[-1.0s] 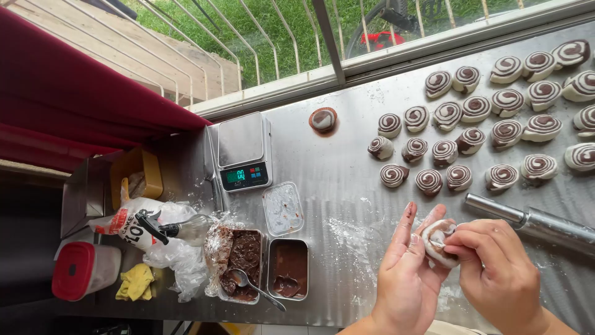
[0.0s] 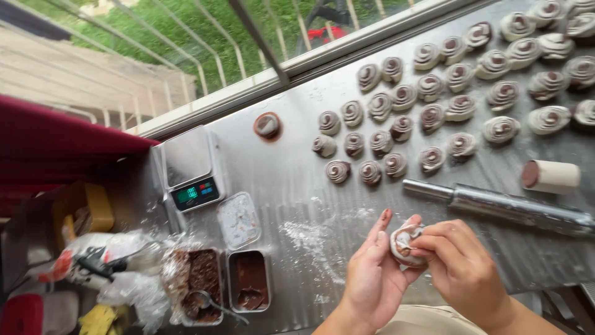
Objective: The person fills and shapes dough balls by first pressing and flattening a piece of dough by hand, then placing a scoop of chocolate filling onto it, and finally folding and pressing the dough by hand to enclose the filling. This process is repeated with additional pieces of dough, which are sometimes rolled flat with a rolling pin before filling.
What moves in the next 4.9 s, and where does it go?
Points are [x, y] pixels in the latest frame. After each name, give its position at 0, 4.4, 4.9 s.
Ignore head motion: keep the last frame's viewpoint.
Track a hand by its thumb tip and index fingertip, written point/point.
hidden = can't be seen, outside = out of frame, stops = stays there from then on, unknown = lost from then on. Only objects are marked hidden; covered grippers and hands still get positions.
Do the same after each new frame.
filled marbled dough ball: [408, 245] [334, 261] [339, 249]
left hand: [378, 231]/[390, 210] [310, 253]/[328, 235] [316, 241]/[330, 224]

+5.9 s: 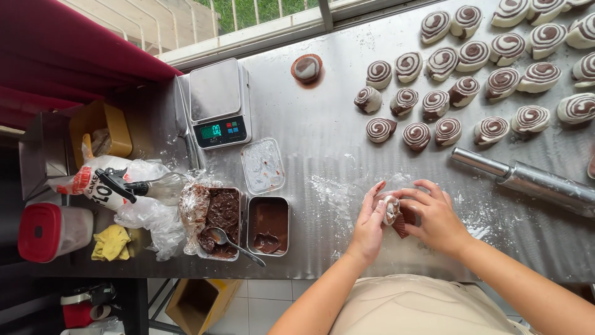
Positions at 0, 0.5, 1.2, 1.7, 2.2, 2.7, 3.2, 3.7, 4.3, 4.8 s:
filled marbled dough ball: [390, 210] [389, 207] [375, 212] [390, 217] [379, 217] [384, 213] [368, 185] [308, 102] stops
brown paper baking cup: [403, 222] [401, 221] [393, 221] [400, 219] [388, 223] [384, 215] [369, 187] [309, 105] [304, 105] [304, 105]
chocolate swirl dough slice: [435, 26] [435, 26] [435, 26] [435, 26] [435, 26] [435, 26] [435, 26] [435, 26] [435, 26] [419, 25]
left hand: [381, 201]/[384, 183] [369, 196]/[378, 180] [367, 205]/[365, 186] [401, 226]/[386, 196] [379, 223]/[362, 194] [365, 218]/[349, 194] [346, 186]/[325, 167] [293, 109]/[271, 104] [277, 117]/[256, 109] [310, 146]/[290, 132]
right hand: [404, 231]/[395, 205] [395, 234]/[392, 212] [390, 239]/[383, 204] [396, 234]/[389, 200] [389, 233]/[379, 203] [404, 209]/[400, 193] [385, 179]/[385, 171] [319, 93]/[319, 90] [417, 18]/[421, 3] [419, 37]/[424, 14]

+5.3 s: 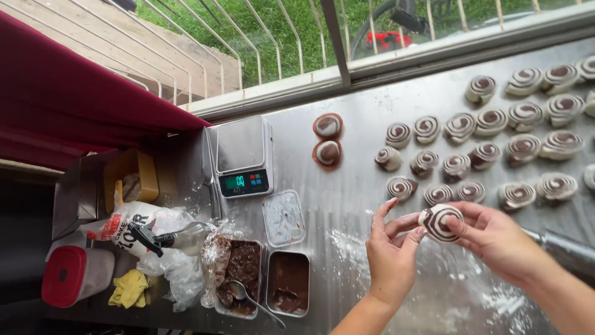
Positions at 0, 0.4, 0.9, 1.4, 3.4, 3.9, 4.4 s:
chocolate swirl dough slice: [443, 223] [454, 273] [461, 289] [439, 326] hidden hidden [247, 257]
left hand: [422, 229]/[398, 199] [435, 280]/[416, 246] [431, 287]/[412, 254] [446, 323]/[410, 272] unknown
right hand: [451, 217]/[438, 207] [454, 282]/[449, 261] [489, 308]/[484, 285] [506, 262]/[500, 254] [198, 173]/[200, 172] [171, 153]/[177, 148] [510, 246]/[535, 245]

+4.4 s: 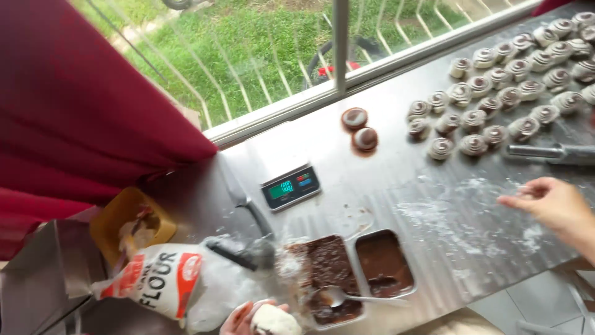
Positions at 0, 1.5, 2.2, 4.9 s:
chocolate swirl dough slice: [274, 321] [488, 240] [506, 209] [493, 208]
left hand: [258, 306]/[283, 301] [502, 239]/[472, 221] [525, 211]/[500, 189] [499, 193]/[495, 171]
right hand: [503, 198]/[517, 191] [538, 253]/[510, 224] [583, 232]/[566, 192] unknown

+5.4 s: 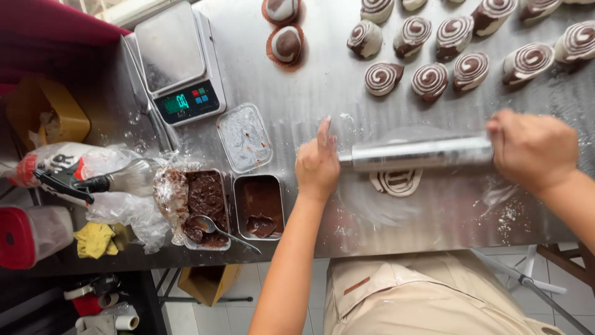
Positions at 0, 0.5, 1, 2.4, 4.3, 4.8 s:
steel rolling pin: [423, 153] [424, 211] [419, 185] [446, 240] [417, 221] [548, 148]
left hand: [333, 141]/[328, 119] [337, 204]/[333, 187] [335, 184]/[328, 164] [369, 208]/[345, 165] [344, 202]/[330, 184] [380, 171]/[374, 140]
right hand: [491, 132]/[496, 134] [495, 185]/[494, 180] [489, 163]/[490, 158] [513, 206]/[510, 198] [484, 196]/[482, 187] unknown

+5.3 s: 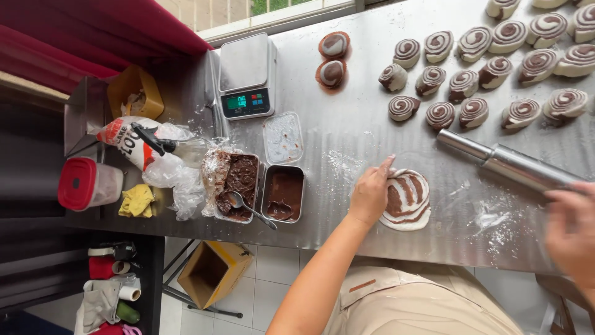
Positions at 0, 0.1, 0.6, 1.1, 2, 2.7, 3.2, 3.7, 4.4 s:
chocolate swirl dough slice: [404, 199] [406, 201] [410, 202] [417, 201] stops
metal spoon: [250, 208] [250, 208] [250, 208] [250, 214] [242, 211] [398, 224] [454, 235] [480, 227] [451, 217]
scoop of chocolate filling: hidden hidden hidden hidden [218, 213] [369, 201] [422, 206] [418, 199] [406, 194]
left hand: [389, 179]/[393, 156] [393, 179]/[396, 155] [373, 182]/[375, 161] [211, 222]/[194, 210] [210, 226]/[195, 218] [352, 254]/[350, 216] [423, 249]/[424, 214] [419, 240]/[416, 209] [411, 243]/[409, 197]
right hand: [560, 214]/[558, 205] [490, 209]/[488, 193] [406, 182]/[406, 173] [252, 226]/[256, 204] [248, 214]/[246, 209] [409, 240]/[407, 235] [467, 246]/[464, 245] [500, 244]/[497, 238] [479, 227]/[475, 221]

